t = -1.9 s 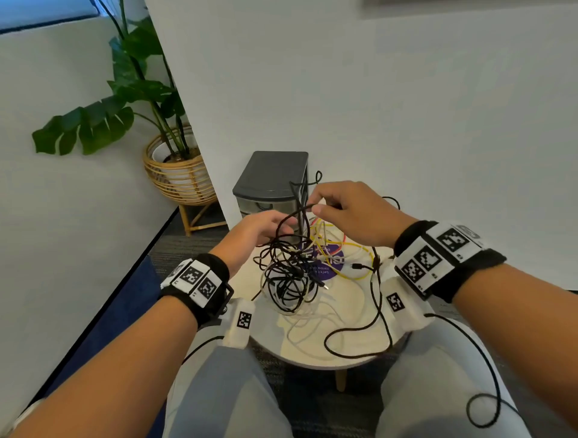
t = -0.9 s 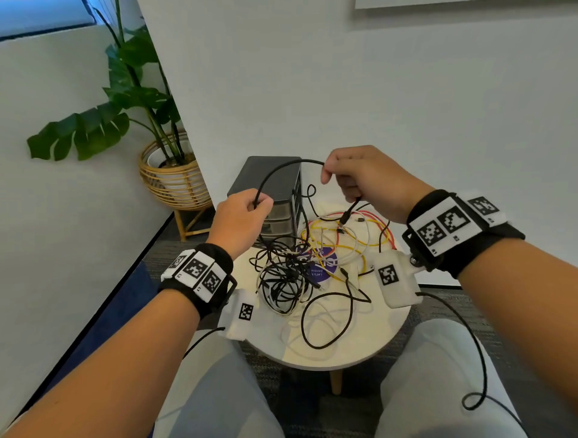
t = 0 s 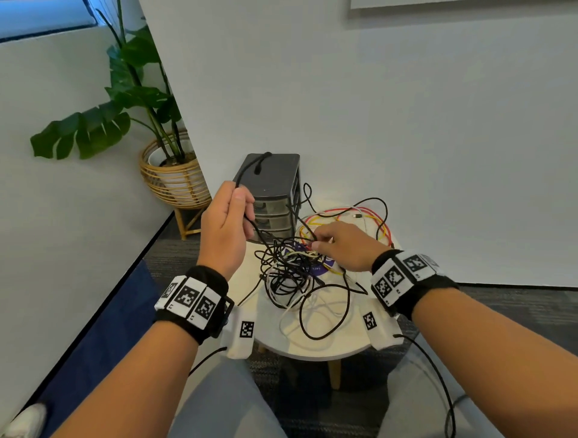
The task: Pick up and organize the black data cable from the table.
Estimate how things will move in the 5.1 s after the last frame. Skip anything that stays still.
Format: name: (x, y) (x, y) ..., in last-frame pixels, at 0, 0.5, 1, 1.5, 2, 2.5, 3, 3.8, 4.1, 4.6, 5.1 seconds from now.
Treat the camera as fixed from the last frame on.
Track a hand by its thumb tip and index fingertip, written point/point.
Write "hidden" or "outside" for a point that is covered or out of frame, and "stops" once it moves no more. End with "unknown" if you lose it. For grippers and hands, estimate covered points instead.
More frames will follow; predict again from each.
black data cable: (253, 163) (286, 201) (298, 159) (338, 163) (306, 172) (340, 127) (344, 212) (326, 191) (347, 150) (366, 97) (325, 216)
tangled black cable bundle: (287, 268) (294, 267) (293, 278) (284, 274) (285, 276) (286, 272) (291, 279) (280, 279) stops
off-white USB cable: hidden hidden hidden hidden hidden hidden hidden (285, 255) (285, 243) (285, 239) (285, 237)
left hand: (238, 191)/(253, 204) (245, 219)/(249, 206) (323, 227)/(324, 241) (288, 197)/(291, 218) (299, 196)/(299, 219) (288, 213)/(297, 232) (323, 274)/(316, 256) (272, 252)/(280, 264) (267, 253)/(281, 260) (272, 250)/(284, 247) (275, 246)/(284, 249)
right hand: (313, 245)/(319, 254) (309, 209)/(315, 225) (308, 138)/(297, 153) (365, 137)/(348, 124) (308, 174)/(320, 197) (393, 57)/(375, 87) (349, 250)/(343, 252) (339, 204)/(345, 213) (368, 139)/(361, 153) (393, 83)/(380, 93) (344, 219)/(343, 217)

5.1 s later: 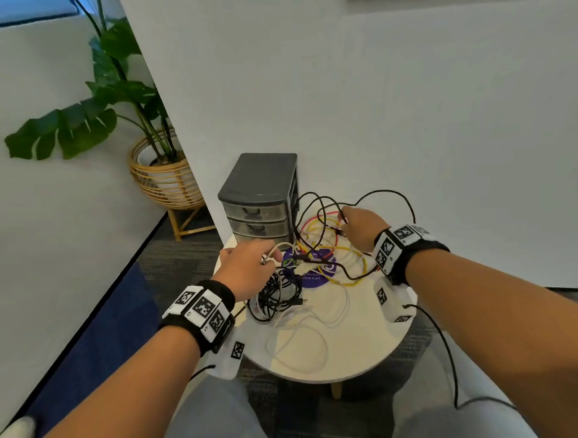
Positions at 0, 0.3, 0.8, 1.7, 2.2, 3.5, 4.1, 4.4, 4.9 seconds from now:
black data cable: (325, 221) (318, 222) (320, 221) (310, 215) stops
tangled black cable bundle: (275, 294) (275, 292) (271, 296) (264, 292) (262, 304) (271, 295) (257, 298) (254, 299) (258, 296)
thin white cable: (303, 336) (303, 336) (303, 336) (303, 336) (303, 336) (325, 334) (300, 336) (300, 336) (290, 341)
off-white USB cable: (281, 247) (283, 248) (281, 243) (280, 248) (278, 252) (276, 250) (271, 245) (271, 252) (263, 243)
left hand: (270, 256)/(281, 259) (272, 254)/(283, 258) (275, 249)/(283, 255) (269, 248)/(287, 256) (274, 257)/(278, 252) (273, 273)/(261, 261) (252, 265)/(254, 258) (253, 266)/(256, 257) (248, 268)/(254, 262)
right hand: (345, 225)/(344, 221) (341, 227)/(337, 219) (316, 263)/(324, 259) (316, 242)/(317, 235) (337, 262)/(335, 255) (343, 314)/(335, 309) (303, 241)/(292, 252) (286, 269)/(282, 274) (307, 222)/(303, 230)

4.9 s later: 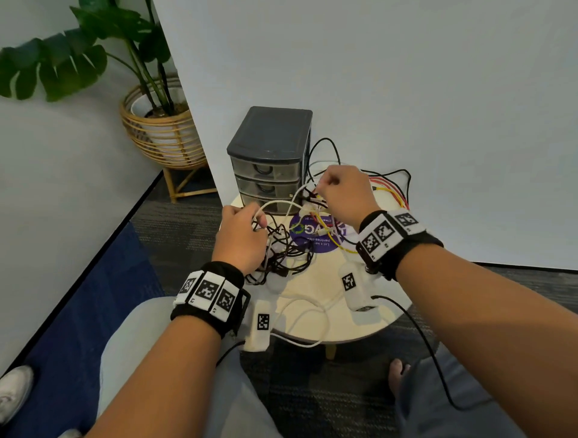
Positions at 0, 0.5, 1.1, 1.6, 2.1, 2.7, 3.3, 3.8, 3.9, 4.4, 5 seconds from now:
tangled black cable bundle: (283, 253) (292, 259) (295, 263) (327, 269) (327, 269) (327, 269) (327, 269) (327, 269) (317, 261) (324, 266) (315, 255)
thin white cable: (303, 303) (328, 282) (388, 161) (409, 147) (385, 181) (413, 109) (403, 118) (396, 109) (412, 90) (424, 134) (360, 171)
off-white USB cable: (275, 203) (285, 208) (292, 212) (311, 216) stops
left hand: (258, 229)/(265, 223) (261, 231)/(272, 230) (276, 227)/(271, 198) (347, 249)/(337, 255) (362, 120)/(375, 154) (343, 29)/(382, 43) (320, 52)/(349, 67) (364, 195)/(361, 190) (351, 210)/(351, 215) (343, 195)/(349, 210) (334, 156)/(343, 167)
right hand: (323, 184)/(319, 192) (346, 148)/(341, 157) (399, 72)/(392, 80) (459, 40)/(466, 6) (392, 175)/(380, 180) (418, 129)/(391, 189) (339, 161)/(337, 190) (398, 74)/(389, 101) (423, 53)/(411, 80) (436, 106)/(426, 116) (347, 174)/(356, 183)

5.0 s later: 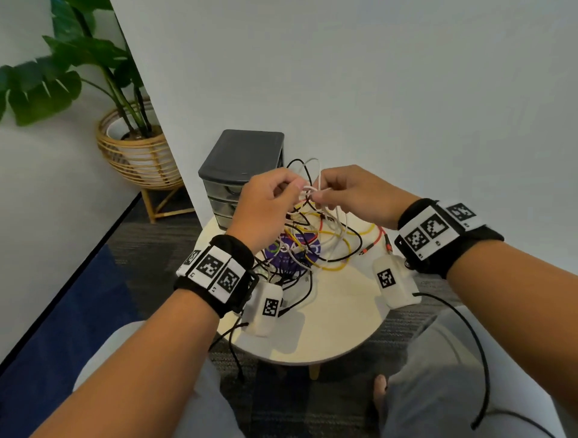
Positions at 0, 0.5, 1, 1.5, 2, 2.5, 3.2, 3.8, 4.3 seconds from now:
tangled black cable bundle: (282, 275) (276, 285) (276, 285) (276, 285) (267, 291) (263, 288) (251, 278) (249, 268) (247, 214)
thin white cable: (316, 194) (298, 166) (299, 189) (312, 192) (312, 192) (312, 192) (312, 192) (312, 192) hidden
off-white USB cable: (266, 240) (266, 240) (266, 240) (266, 240) (280, 255) (274, 253) (250, 237) (252, 230) (274, 186)
left hand: (298, 178)/(308, 189) (261, 190)/(260, 163) (264, 198)/(264, 172) (272, 233)/(279, 227) (266, 262)/(258, 249) (234, 244)/(243, 246) (228, 220)/(238, 224) (234, 201)/(243, 209) (232, 140)/(248, 150)
right hand: (312, 195)/(321, 203) (304, 159)/(313, 172) (318, 203)/(315, 186) (326, 222)/(316, 216) (308, 289)/(304, 283) (316, 279)/(313, 278) (292, 261)/(280, 267) (307, 239)/(289, 244) (294, 178)/(280, 183)

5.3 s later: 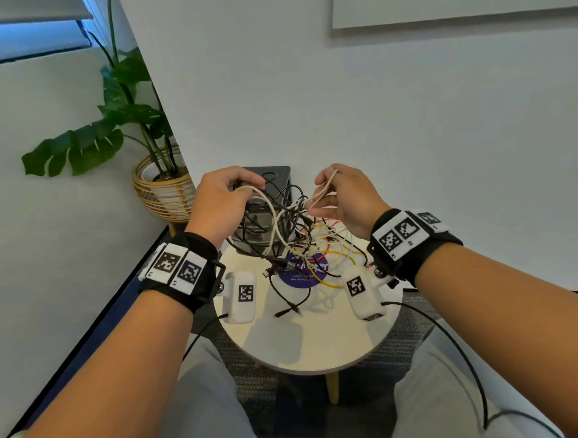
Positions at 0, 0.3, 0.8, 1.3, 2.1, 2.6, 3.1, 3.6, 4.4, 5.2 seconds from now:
tangled black cable bundle: (271, 228) (270, 226) (269, 226) (277, 238) (289, 245) (300, 241) (300, 240) (281, 231) (287, 234) (273, 239)
off-white USB cable: (282, 217) (286, 217) (275, 233) (277, 229) (277, 240) (295, 203) (326, 183) (299, 230) (360, 189) (337, 208)
left hand: (249, 189)/(264, 182) (247, 193)/(262, 182) (244, 193)/(260, 178) (256, 201)/(274, 183) (276, 212)/(288, 196) (288, 221)/(292, 198) (280, 220)/(290, 202) (266, 199)/(273, 186) (270, 198)/(277, 190) (265, 198)/(272, 194)
right hand: (329, 179)/(317, 184) (331, 190)/(324, 192) (319, 243)/(325, 257) (322, 206)/(315, 206) (303, 208)/(305, 215) (329, 175)/(324, 180) (384, 154)/(376, 158) (325, 193)/(333, 211) (403, 135)/(399, 132) (335, 191)/(342, 209)

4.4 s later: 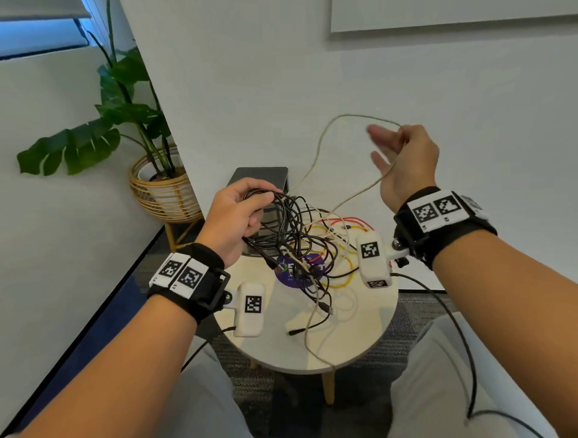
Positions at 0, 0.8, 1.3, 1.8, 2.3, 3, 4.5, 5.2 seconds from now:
tangled black cable bundle: (284, 233) (271, 238) (275, 246) (268, 241) (263, 241) (292, 249) (296, 270) (301, 280)
off-white USB cable: (357, 190) (334, 208) (323, 218) (296, 283) (302, 281) (280, 166) (273, 190) (268, 217)
left hand: (268, 198)/(275, 190) (263, 198)/(271, 194) (263, 200)/(271, 197) (258, 196)/(265, 192) (254, 191)/(262, 183) (288, 232)/(283, 236) (283, 235)/(271, 252) (290, 251)/(282, 251)
right hand: (399, 137)/(395, 134) (332, 192)/(339, 209) (317, 222)/(327, 205) (292, 234)/(307, 239) (282, 237)/(281, 239) (291, 137)/(289, 143) (293, 185)/(294, 202) (267, 226)/(277, 236)

